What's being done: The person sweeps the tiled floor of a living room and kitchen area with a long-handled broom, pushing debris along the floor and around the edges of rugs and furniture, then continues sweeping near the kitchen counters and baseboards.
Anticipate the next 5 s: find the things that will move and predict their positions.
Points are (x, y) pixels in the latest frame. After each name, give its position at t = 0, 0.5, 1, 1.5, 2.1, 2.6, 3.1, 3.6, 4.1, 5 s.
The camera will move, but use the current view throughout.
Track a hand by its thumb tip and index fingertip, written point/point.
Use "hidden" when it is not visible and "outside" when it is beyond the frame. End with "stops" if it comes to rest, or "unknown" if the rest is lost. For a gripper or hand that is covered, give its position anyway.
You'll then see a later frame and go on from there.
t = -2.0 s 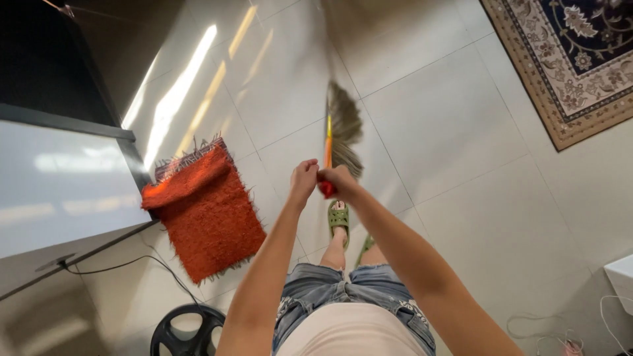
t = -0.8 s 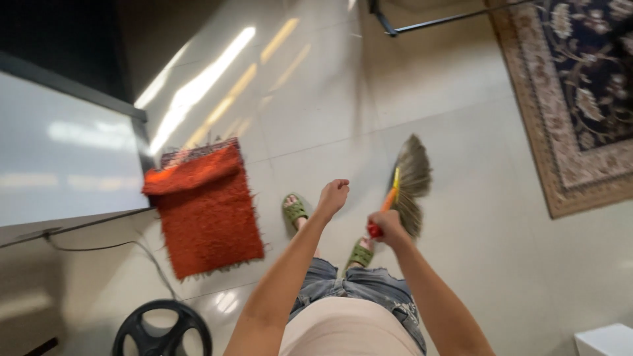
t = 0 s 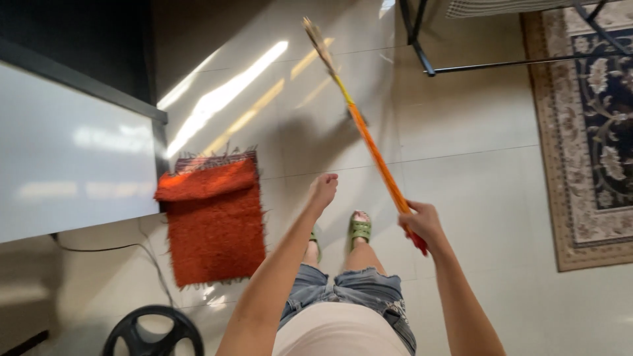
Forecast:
grass broom with orange handle: (360, 124) (486, 166) (281, 98) (220, 37) (460, 115) (372, 78) outside outside outside outside
left hand: (334, 179)/(336, 177) (386, 156)/(386, 153) (280, 111)/(282, 111) (237, 103)/(240, 104) (380, 89)/(381, 91) (321, 68)/(324, 71) (230, 26)/(231, 27) outside outside outside
right hand: (402, 220)/(400, 203) (475, 196)/(478, 200) (283, 140)/(286, 144) (277, 85)/(278, 89) (465, 172)/(467, 176) (338, 122)/(338, 124) (215, 27)/(219, 34) outside outside outside

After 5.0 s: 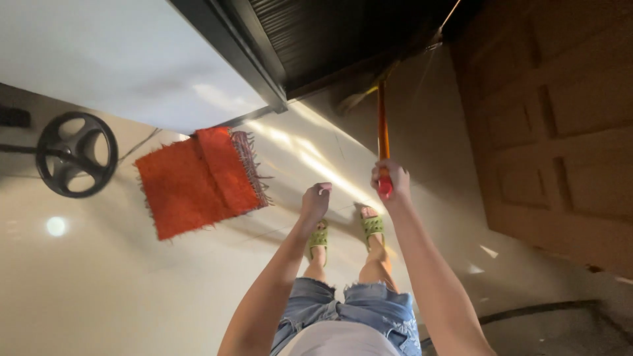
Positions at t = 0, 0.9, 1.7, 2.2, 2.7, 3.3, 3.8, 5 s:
grass broom with orange handle: (382, 104) (359, 80) outside outside outside outside outside outside
left hand: (325, 190)/(328, 185) (327, 196)/(327, 189) outside outside outside outside outside outside
right hand: (382, 163)/(381, 164) (359, 126)/(354, 127) outside outside outside outside outside outside

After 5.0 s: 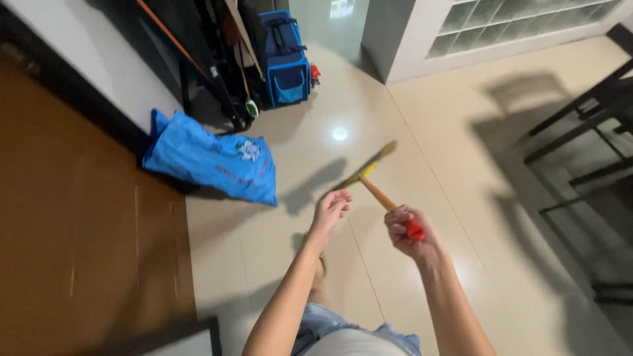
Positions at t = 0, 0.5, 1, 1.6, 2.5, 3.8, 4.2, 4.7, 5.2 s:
grass broom with orange handle: (370, 186) (352, 28) outside outside outside outside outside outside outside
left hand: (342, 201)/(346, 193) (356, 65)/(361, 65) outside outside outside outside outside outside outside
right hand: (396, 209)/(402, 210) (380, 57)/(385, 58) outside outside outside outside outside outside outside

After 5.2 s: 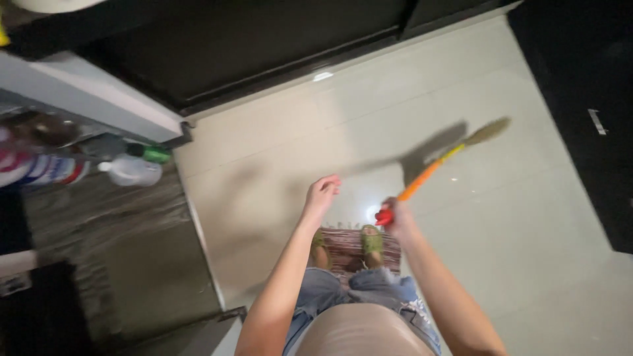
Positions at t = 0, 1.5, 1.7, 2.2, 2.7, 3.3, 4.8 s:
grass broom with orange handle: (433, 166) (459, 155) (501, 171) (496, 66) (443, 56) (553, 122) (587, 49)
left hand: (333, 186)/(338, 179) (444, 132)/(448, 132) (448, 136)/(450, 137) (434, 74)/(438, 75) (445, 64)/(446, 67) (547, 110)/(545, 113) (562, 34)/(560, 41)
right hand: (389, 201)/(389, 204) (489, 213)/(481, 212) (508, 219)/(506, 219) (442, 108)/(445, 114) (455, 86)/(456, 89) (561, 177)/(553, 176) (585, 96)/(578, 96)

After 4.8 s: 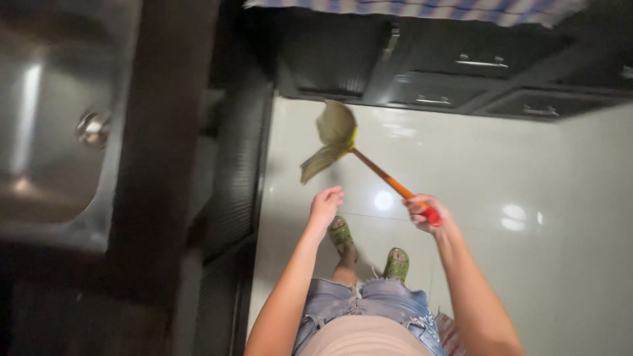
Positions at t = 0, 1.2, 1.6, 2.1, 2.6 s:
grass broom with orange handle: (361, 157) (359, 181) (506, 177) outside (549, 191)
left hand: (336, 194)/(341, 189) (395, 188)/(398, 184) (472, 191)/(474, 187) (517, 201)/(514, 198) (545, 203)/(542, 201)
right hand: (411, 200)/(406, 201) (387, 229)/(390, 229) (545, 233)/(542, 234) (587, 221)/(582, 225) (552, 264)/(553, 267)

